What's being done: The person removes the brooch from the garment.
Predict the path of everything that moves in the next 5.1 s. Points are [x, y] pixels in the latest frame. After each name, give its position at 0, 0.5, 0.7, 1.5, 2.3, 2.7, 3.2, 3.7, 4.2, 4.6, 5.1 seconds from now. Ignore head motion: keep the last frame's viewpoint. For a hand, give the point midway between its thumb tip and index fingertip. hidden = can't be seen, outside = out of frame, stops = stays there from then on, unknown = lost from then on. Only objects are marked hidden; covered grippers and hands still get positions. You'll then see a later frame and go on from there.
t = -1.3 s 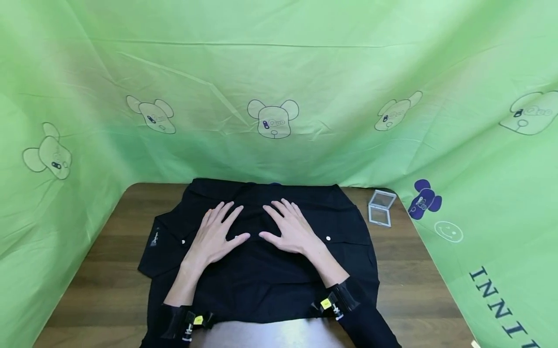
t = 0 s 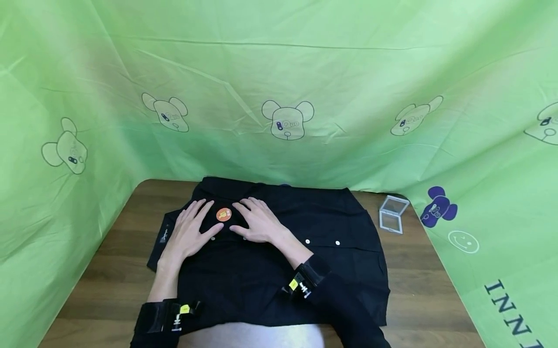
right hand: [236, 216] [228, 213] [226, 213] [226, 215] [228, 217] [227, 216] [226, 212] stops

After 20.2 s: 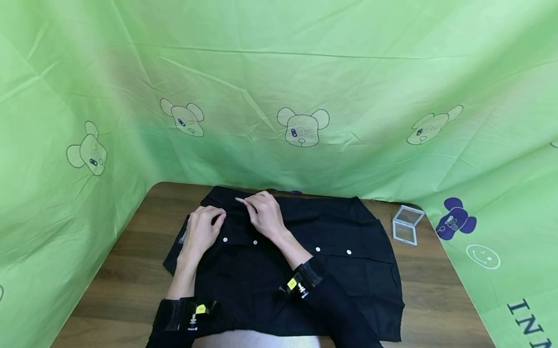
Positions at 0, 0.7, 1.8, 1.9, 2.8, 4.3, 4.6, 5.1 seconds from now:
round orange brooch: [242, 201] [272, 204] [302, 209] [302, 209] [306, 209] [303, 221] stops
left hand: [229, 214] [227, 217] [269, 228] [271, 228] [276, 214] [304, 223] [303, 223] [300, 220]
right hand: [248, 202] [281, 205] [312, 213] [312, 213] [317, 213] [314, 223] [313, 224] [311, 220]

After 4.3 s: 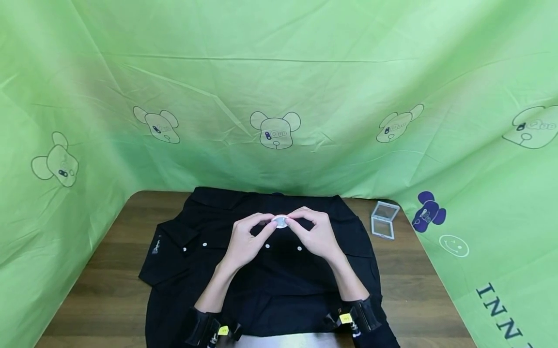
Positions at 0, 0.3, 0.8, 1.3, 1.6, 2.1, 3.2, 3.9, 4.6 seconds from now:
right hand: [291, 222] [290, 224] [288, 219] [286, 222] [287, 223] [289, 226] [285, 227] [284, 231] [284, 234]

